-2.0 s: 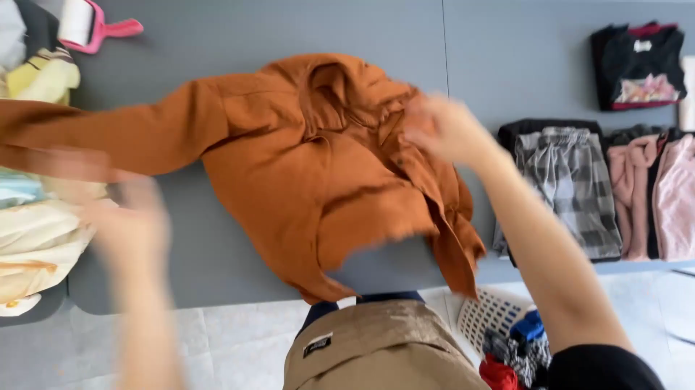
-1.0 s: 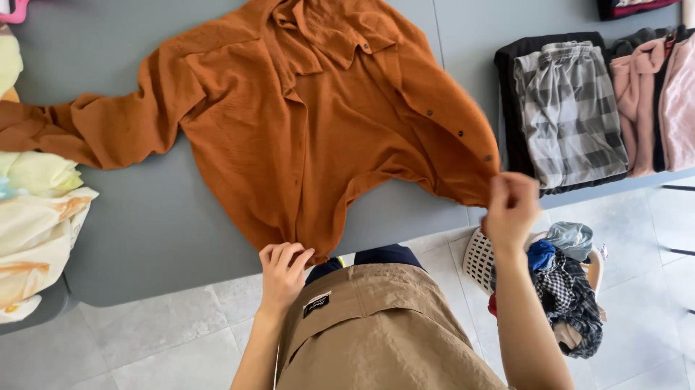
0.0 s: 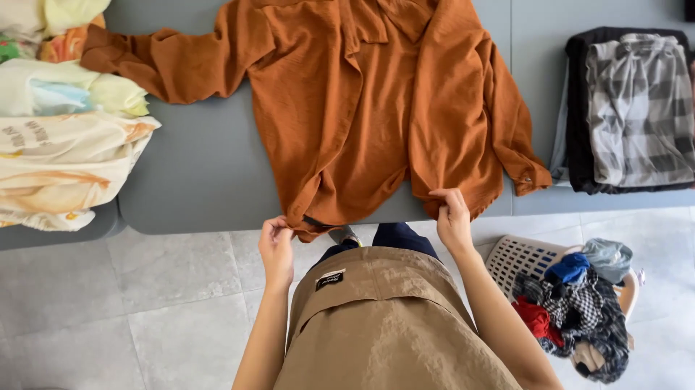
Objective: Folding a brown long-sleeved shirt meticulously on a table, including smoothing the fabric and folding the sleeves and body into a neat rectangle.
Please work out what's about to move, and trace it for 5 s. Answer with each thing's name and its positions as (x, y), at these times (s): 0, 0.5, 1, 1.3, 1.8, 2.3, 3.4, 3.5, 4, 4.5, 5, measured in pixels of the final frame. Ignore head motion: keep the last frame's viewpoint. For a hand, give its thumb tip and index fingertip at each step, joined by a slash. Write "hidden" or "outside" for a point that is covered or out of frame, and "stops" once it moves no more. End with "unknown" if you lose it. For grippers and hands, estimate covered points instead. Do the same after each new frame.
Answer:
brown long-sleeved shirt: (369, 103) (372, 91) (381, 77) (389, 79) (383, 83) (388, 75) stops
left hand: (291, 230)/(287, 223) (355, 222)/(337, 226) (305, 169)/(305, 164) (338, 179)/(330, 142) (312, 174)/(310, 167) (336, 171)/(333, 173) (396, 164)/(397, 163) (401, 166)/(403, 167) (402, 170)/(400, 169) (402, 177)/(403, 177) (392, 172)/(397, 171)
right hand: (444, 202)/(432, 194) (447, 163)/(442, 160) (491, 116)/(496, 114) (422, 138)/(419, 124) (398, 173)/(392, 176) (412, 164)/(413, 160) (409, 171)/(410, 160) (409, 172)/(411, 162) (407, 174)/(418, 164) (409, 176)/(407, 159) (399, 170)/(397, 168)

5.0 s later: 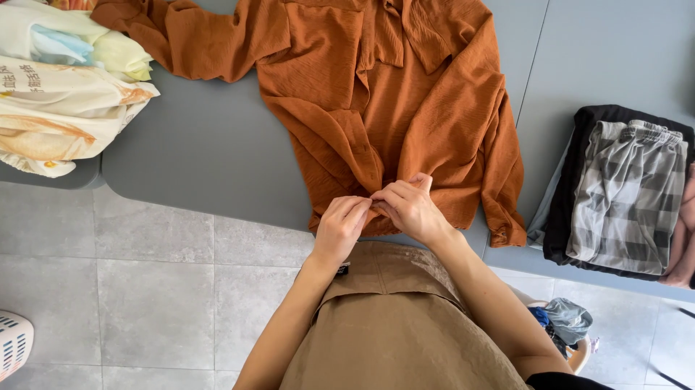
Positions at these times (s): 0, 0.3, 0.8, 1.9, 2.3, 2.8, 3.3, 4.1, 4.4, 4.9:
left hand: (367, 204)/(372, 204) (370, 202)/(373, 202) (374, 202)/(373, 199) (378, 214)/(370, 210) (367, 207)/(363, 205) (358, 205)/(361, 208) (357, 206)/(360, 210) (366, 212)/(366, 206) (362, 218)/(365, 212) (359, 205)/(354, 203)
right hand: (376, 201)/(374, 199) (374, 206)/(369, 200) (378, 200)/(371, 195) (372, 205)/(374, 205) (369, 202)/(368, 202) (368, 207)/(367, 208) (369, 207)/(366, 208) (380, 201)/(374, 204) (371, 215)/(371, 211) (388, 196)/(381, 190)

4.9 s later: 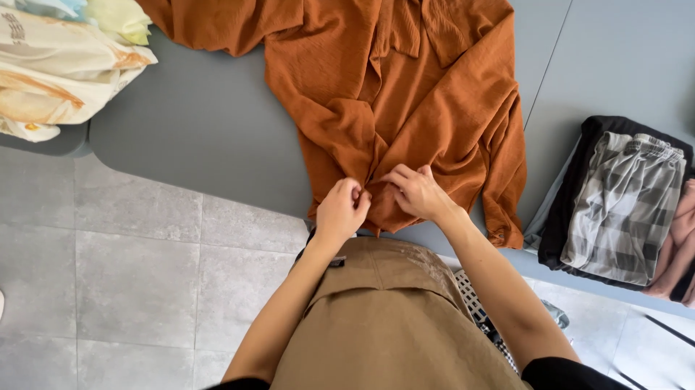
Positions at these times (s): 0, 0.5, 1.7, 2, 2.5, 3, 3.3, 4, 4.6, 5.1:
left hand: (363, 196)/(358, 194) (349, 189)/(352, 173) (375, 177)/(372, 174) (374, 181)/(373, 177) (373, 191)/(368, 182) (364, 184)/(370, 187) (358, 185)/(366, 182) (346, 199)/(350, 192) (366, 191)/(359, 165) (354, 164)/(352, 165)
right hand: (392, 189)/(385, 182) (382, 175)/(382, 177) (389, 179)/(380, 181) (393, 185)/(381, 185) (387, 189)/(376, 189) (374, 178)/(371, 182) (367, 181)/(366, 183) (389, 171)/(380, 168) (382, 176)/(383, 170) (389, 165)/(391, 166)

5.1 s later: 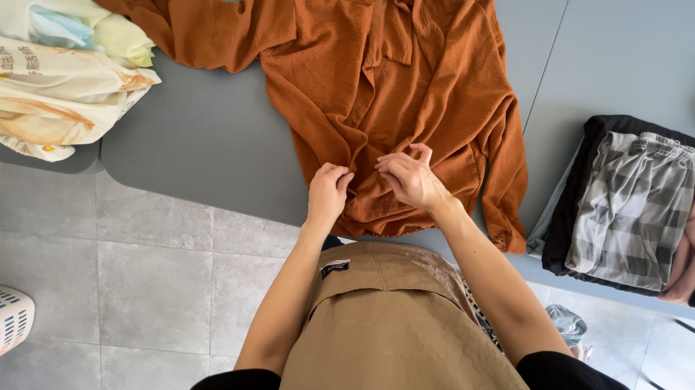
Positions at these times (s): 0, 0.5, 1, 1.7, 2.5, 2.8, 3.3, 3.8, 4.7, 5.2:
brown long-sleeved shirt: (389, 109) (389, 109) (387, 110) (377, 110) (363, 115) (373, 110) (388, 103) stops
left hand: (350, 172)/(348, 174) (372, 170)/(370, 167) (368, 178)/(369, 174) (360, 186)/(365, 186) (347, 195)/(349, 192) (348, 189)/(341, 172) (354, 165)/(346, 158) (355, 155)/(351, 160) (372, 148)/(372, 146) (371, 151)/(373, 149)
right hand: (382, 173)/(384, 174) (382, 171)/(376, 176) (380, 177)/(375, 182) (368, 178)/(370, 188) (364, 189)/(354, 193) (365, 184)/(358, 182) (386, 169)/(389, 166) (395, 154)/(397, 161) (397, 150)/(381, 152) (395, 154)/(381, 152)

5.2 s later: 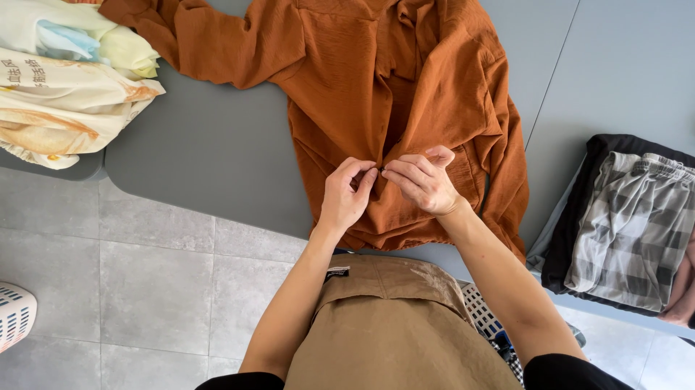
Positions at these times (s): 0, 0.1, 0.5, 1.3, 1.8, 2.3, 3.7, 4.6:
left hand: (374, 169)/(377, 167) (375, 171)/(377, 168) (376, 171)/(377, 169) (375, 187)/(374, 187) (368, 183)/(373, 183) (376, 183)/(383, 180) (353, 159)/(352, 158) (365, 152)/(369, 151)
right hand: (398, 176)/(384, 172) (398, 175)/(384, 172) (397, 176)/(383, 173) (383, 177)/(382, 176) (378, 179)/(374, 182) (390, 176)/(385, 186) (391, 161)/(385, 158) (378, 155)/(375, 161)

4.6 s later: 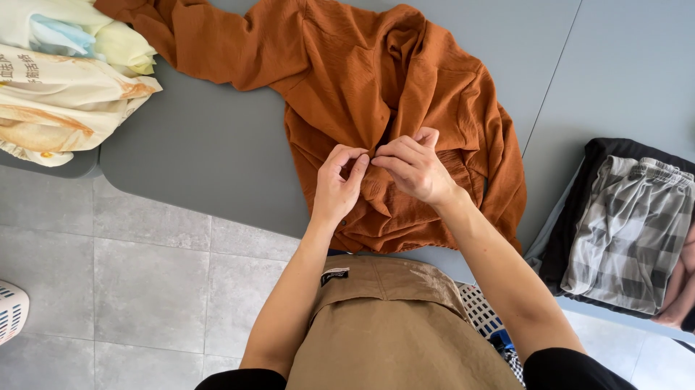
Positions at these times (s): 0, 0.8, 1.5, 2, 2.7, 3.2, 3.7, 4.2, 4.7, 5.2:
brown long-sleeved shirt: (391, 130) (390, 129) (389, 131) (388, 133) (386, 138) (389, 136) (390, 141) stops
left hand: (367, 155)/(370, 153) (370, 157)/(373, 156) (375, 171)/(375, 170) (371, 175)/(369, 176) (364, 174)/(370, 176) (356, 185)/(365, 185) (361, 176)/(355, 165) (356, 167)/(353, 165) (351, 155)/(354, 154) (352, 158)/(356, 161)
right hand: (380, 158)/(376, 163) (392, 163)/(377, 164) (390, 171)/(378, 175) (375, 167)/(378, 179) (380, 166)/(373, 168) (387, 179)/(378, 168) (381, 164)/(378, 158) (369, 168)/(372, 168) (370, 165)/(363, 164) (375, 167)/(365, 165)

